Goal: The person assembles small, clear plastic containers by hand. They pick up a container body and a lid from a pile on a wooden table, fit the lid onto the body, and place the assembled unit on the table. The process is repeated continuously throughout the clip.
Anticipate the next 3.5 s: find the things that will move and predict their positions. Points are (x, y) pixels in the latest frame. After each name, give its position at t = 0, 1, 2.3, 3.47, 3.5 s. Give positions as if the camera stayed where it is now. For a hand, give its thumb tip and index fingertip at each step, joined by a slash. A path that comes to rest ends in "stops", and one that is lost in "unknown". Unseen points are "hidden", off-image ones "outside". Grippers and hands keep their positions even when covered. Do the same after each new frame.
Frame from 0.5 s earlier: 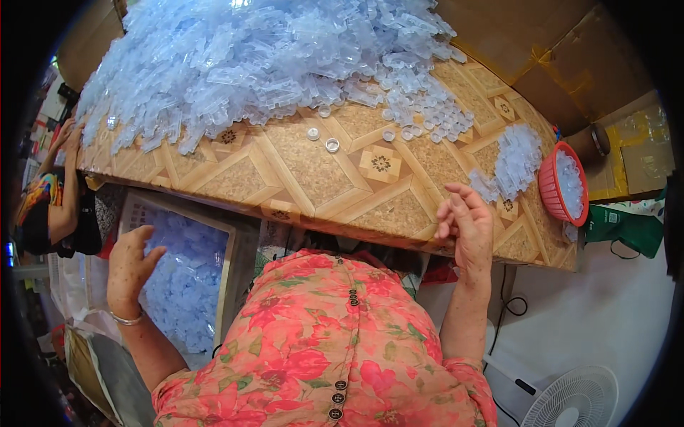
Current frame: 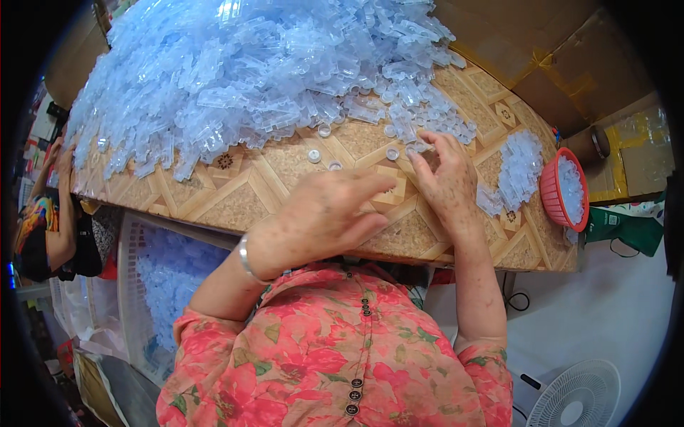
bunch of clear plastic pieces: (415, 142) (414, 203) (419, 199) (412, 200) (412, 200)
bunch of clear plastic pieces: (488, 200) (488, 200) (481, 203) (458, 206) (458, 206)
left hand: (379, 219)/(391, 183) (417, 212)/(428, 184) (401, 216)/(410, 186) (403, 216)/(406, 181) (403, 216)/(407, 181)
right hand: (412, 157)/(424, 135) (409, 222)/(420, 184) (478, 220)/(486, 209) (454, 221)/(472, 199) (454, 220)/(473, 198)

